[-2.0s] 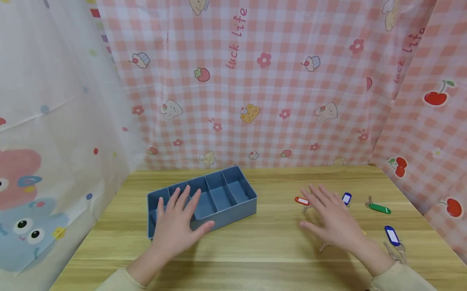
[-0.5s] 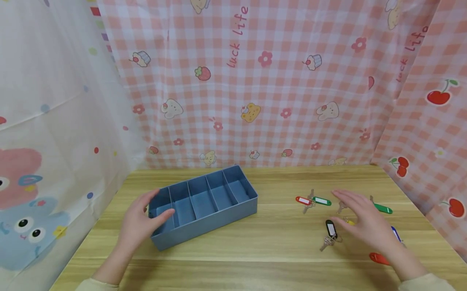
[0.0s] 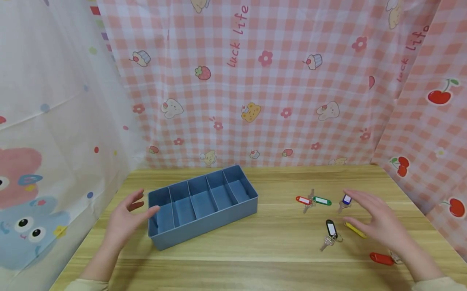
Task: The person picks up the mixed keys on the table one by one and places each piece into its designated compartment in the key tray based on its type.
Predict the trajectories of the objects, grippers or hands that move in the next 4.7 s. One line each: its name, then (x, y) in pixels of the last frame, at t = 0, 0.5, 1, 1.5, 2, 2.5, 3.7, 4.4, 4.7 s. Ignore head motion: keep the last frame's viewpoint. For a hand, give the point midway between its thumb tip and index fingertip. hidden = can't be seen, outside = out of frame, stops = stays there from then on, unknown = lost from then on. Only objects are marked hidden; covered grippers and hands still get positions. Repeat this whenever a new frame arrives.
blue five-compartment tray: (204, 206) (204, 206) (204, 206) (204, 206) (206, 207) (215, 208) (236, 211) (243, 211) (245, 211)
left hand: (153, 195) (147, 197) (149, 202) (153, 206) (156, 206) (164, 203) (186, 198) (193, 197) (195, 196)
right hand: (337, 203) (348, 202) (356, 201) (366, 200) (376, 203) (384, 209) (390, 225) (392, 234) (391, 236)

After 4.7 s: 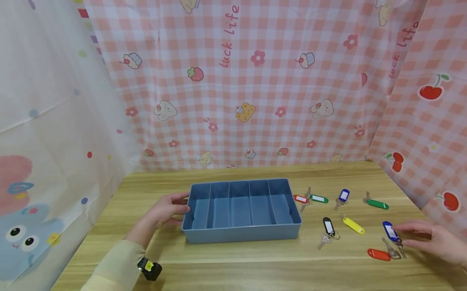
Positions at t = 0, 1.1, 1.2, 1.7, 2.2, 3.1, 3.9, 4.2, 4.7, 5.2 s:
key with blue tag: (393, 236) (392, 236) (392, 235) (392, 237) (393, 236) (381, 226) (354, 215) (344, 212) (329, 205) (314, 197)
right hand: (387, 232) (386, 234) (387, 235) (388, 236) (390, 233) (378, 217) (351, 204) (341, 200) (326, 193) (312, 187)

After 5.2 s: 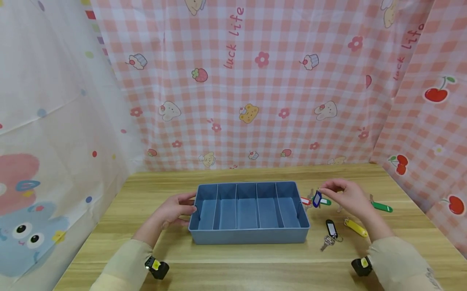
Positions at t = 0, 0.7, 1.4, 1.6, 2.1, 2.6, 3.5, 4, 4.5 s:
key with blue tag: (317, 199) (296, 191) (273, 189) (267, 190) (252, 191) (235, 192) (213, 192) (207, 189) (209, 190)
right hand: (315, 188) (294, 180) (271, 179) (265, 179) (249, 179) (233, 181) (211, 181) (207, 178) (208, 179)

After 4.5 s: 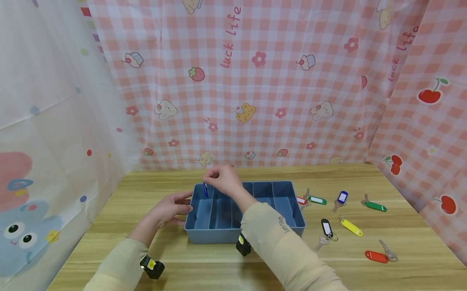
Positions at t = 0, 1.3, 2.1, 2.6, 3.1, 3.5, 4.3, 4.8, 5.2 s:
key with blue tag: (206, 189) (206, 203) (203, 207) stops
right hand: (204, 179) (204, 186) (202, 182) (205, 182) (210, 183) (216, 183) (248, 182) (269, 181) (285, 180)

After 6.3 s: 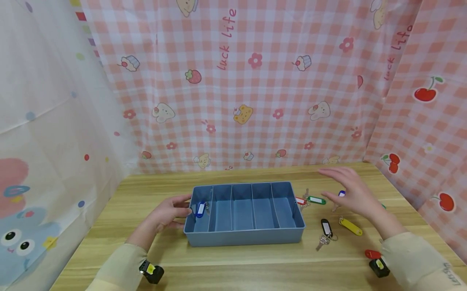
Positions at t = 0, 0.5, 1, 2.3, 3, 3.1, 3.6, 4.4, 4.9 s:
right hand: (316, 182) (326, 182) (331, 185) (337, 193) (336, 196) (335, 196) (335, 198) (333, 200) (332, 201)

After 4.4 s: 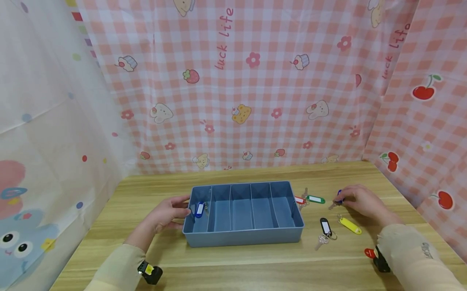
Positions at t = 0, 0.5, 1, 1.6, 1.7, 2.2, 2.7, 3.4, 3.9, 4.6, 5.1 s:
key with blue tag: (338, 200) (337, 200) (336, 200) (341, 197) (342, 197) (344, 196) (340, 195) (331, 191) (321, 189) (304, 183) (292, 183)
right hand: (332, 199) (332, 200) (333, 197) (335, 191) (336, 190) (337, 187) (336, 183) (328, 180) (318, 177) (302, 172) (291, 172)

